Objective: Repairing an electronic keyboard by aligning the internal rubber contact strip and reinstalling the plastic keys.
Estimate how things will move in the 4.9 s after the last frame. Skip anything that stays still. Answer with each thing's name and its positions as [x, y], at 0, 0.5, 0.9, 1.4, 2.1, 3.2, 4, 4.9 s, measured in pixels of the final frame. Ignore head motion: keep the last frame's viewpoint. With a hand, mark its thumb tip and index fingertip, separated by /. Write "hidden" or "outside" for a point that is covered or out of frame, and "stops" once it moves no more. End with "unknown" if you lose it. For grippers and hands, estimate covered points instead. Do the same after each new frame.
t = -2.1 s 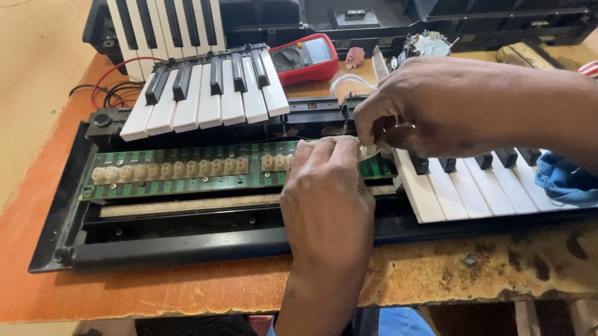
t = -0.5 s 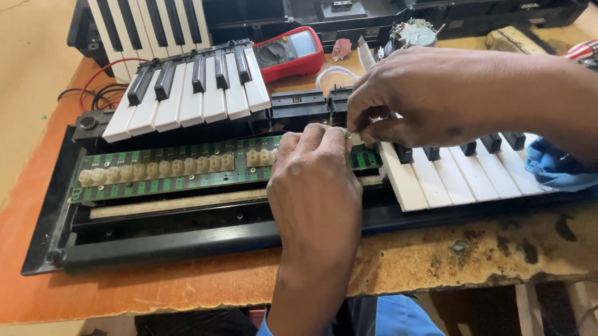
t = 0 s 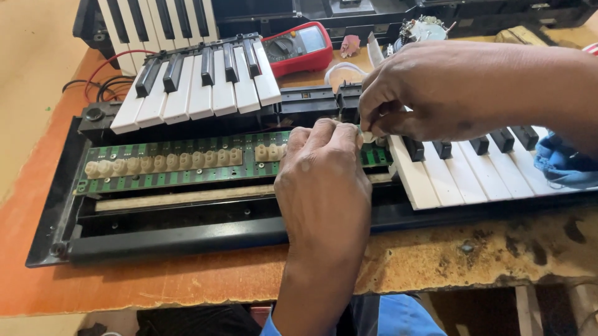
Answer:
left hand: [348, 145]/[354, 145] [352, 143]/[357, 145] [347, 153]/[356, 145] [355, 149]/[355, 143] [358, 145]/[356, 137] [352, 150]/[360, 123] [351, 141]/[354, 129] [348, 135]/[353, 129]
right hand: [377, 130]/[388, 139] [375, 139]/[382, 145] [378, 136]/[384, 137] [375, 140]/[385, 140] [374, 136]/[380, 135] [375, 131]/[365, 127] [374, 144]/[371, 137] [375, 135]/[345, 125]

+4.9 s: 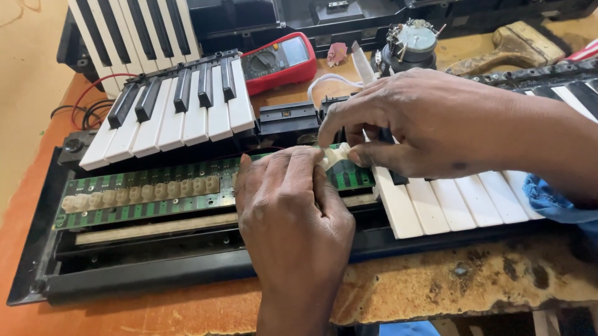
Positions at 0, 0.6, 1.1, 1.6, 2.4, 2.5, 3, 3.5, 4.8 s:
translucent rubber contact strip: [334, 156] [333, 162] [334, 163] [338, 170] [353, 161] [353, 160] [247, 181] stops
long section of black and white piano keys: [467, 196] [467, 196] [467, 196] [467, 196] [467, 196] [467, 196] [416, 180] [408, 174] [404, 177]
left hand: [318, 167]/[325, 160] [319, 166]/[328, 158] [319, 166]/[327, 157] [315, 188]/[335, 156] [354, 174]/[347, 172] [359, 167]/[342, 183] [346, 157]/[340, 168] [330, 174]/[335, 175] [332, 185]/[336, 174]
right hand: [353, 160]/[323, 149] [350, 156]/[348, 163] [348, 163]/[349, 164] [350, 164]/[346, 166] [361, 144]/[346, 145] [364, 141]/[353, 143] [415, 272]/[352, 148] [398, 261]/[353, 158] [394, 253]/[350, 166]

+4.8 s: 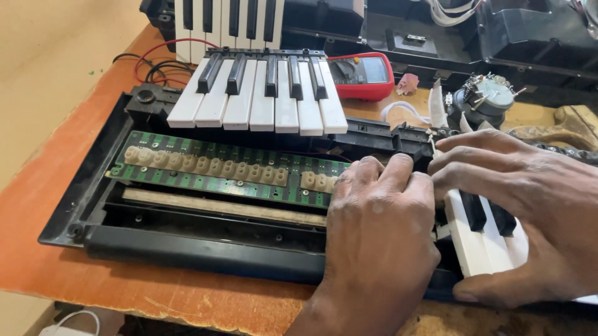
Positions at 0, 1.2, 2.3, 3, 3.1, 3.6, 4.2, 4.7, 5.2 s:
long section of black and white piano keys: [491, 224] [494, 241] [509, 217] [497, 231] [499, 233] [498, 234] [506, 224] [546, 187] [526, 192]
left hand: [410, 211]/[415, 201] [408, 213]/[414, 204] [406, 213]/[418, 203] [404, 213]/[421, 196] [406, 209]/[418, 198] [405, 215]/[417, 192] [423, 219]/[427, 198] [431, 224]/[436, 196] [427, 215]/[436, 197]
right hand: [455, 297]/[424, 196] [450, 288]/[425, 218] [453, 294]/[473, 169] [455, 304]/[426, 192] [463, 311]/[417, 187] [462, 303]/[425, 200] [473, 309]/[452, 190] [454, 303]/[455, 240] [461, 294]/[484, 251]

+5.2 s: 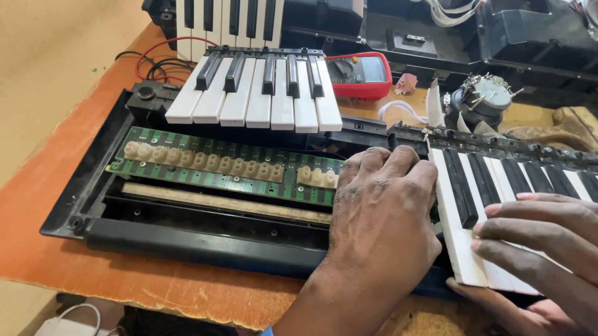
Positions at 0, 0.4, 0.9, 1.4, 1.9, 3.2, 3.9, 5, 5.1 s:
translucent rubber contact strip: [318, 177] [319, 178] [320, 181] [376, 186] [394, 187] [362, 186] [368, 188] [371, 173] [370, 172]
long section of black and white piano keys: [514, 187] [517, 193] [525, 193] [552, 198] [565, 200] [486, 254] stops
left hand: [419, 209]/[428, 192] [419, 202]/[431, 187] [431, 194]/[432, 172] [394, 169]/[416, 160] [410, 181]/[425, 168] [324, 175]/[364, 148] [332, 191]/[346, 201] [327, 180]/[353, 171] [325, 180]/[351, 178]
right hand: [451, 285]/[472, 244] [455, 282]/[488, 268] [448, 282]/[476, 260] [465, 295]/[475, 279] [456, 299]/[471, 282] [414, 199]/[414, 170] [399, 204]/[391, 183] [416, 181]/[401, 170] [411, 188]/[405, 166]

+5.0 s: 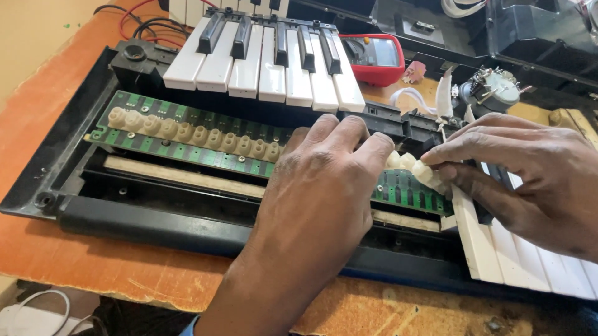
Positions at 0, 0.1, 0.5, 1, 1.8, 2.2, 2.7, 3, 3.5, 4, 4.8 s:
translucent rubber contact strip: [397, 161] [398, 160] [400, 151] [326, 149] [328, 151] [331, 151] [339, 147] [338, 150] [342, 162] [349, 157] [348, 158]
long section of black and white piano keys: [519, 252] [519, 252] [519, 252] [515, 218] [514, 181] [527, 187] [536, 187] [541, 184] [536, 186] [533, 186] [525, 186]
left hand: [353, 165]/[381, 158] [350, 166]/[379, 165] [360, 162]/[386, 140] [423, 186]/[429, 183] [412, 199]/[424, 201] [425, 184]/[449, 181] [443, 174]/[466, 172] [464, 174]/[462, 177] [425, 177]/[439, 181] [441, 168]/[453, 171] [436, 175]/[448, 191]
right hand: [443, 172]/[426, 160] [440, 179]/[431, 155] [442, 178]/[433, 160] [469, 269]/[472, 200] [469, 286]/[465, 212] [464, 286]/[478, 226] [494, 298]/[490, 239] [500, 296]/[487, 242] [467, 292]/[484, 236] [459, 285]/[489, 235] [459, 290]/[481, 233]

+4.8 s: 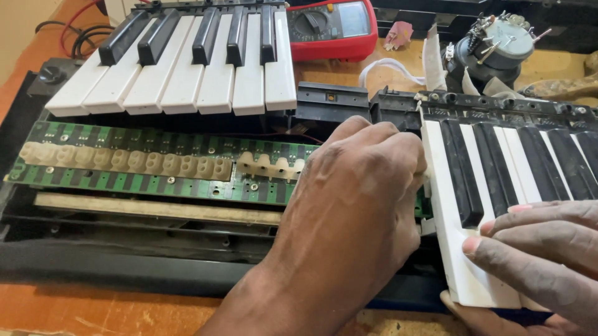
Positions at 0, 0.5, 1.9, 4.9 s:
translucent rubber contact strip: [283, 168] [284, 168] [264, 182] [259, 161]
long section of black and white piano keys: [519, 177] [524, 176] [501, 182] [493, 217]
left hand: [394, 177]/[405, 199] [425, 199]/[398, 231] [397, 167]/[398, 193] [372, 158]/[387, 190]
right hand: [446, 303]/[466, 238] [442, 294]/[465, 236] [447, 298]/[460, 224] [445, 302]/[494, 128]

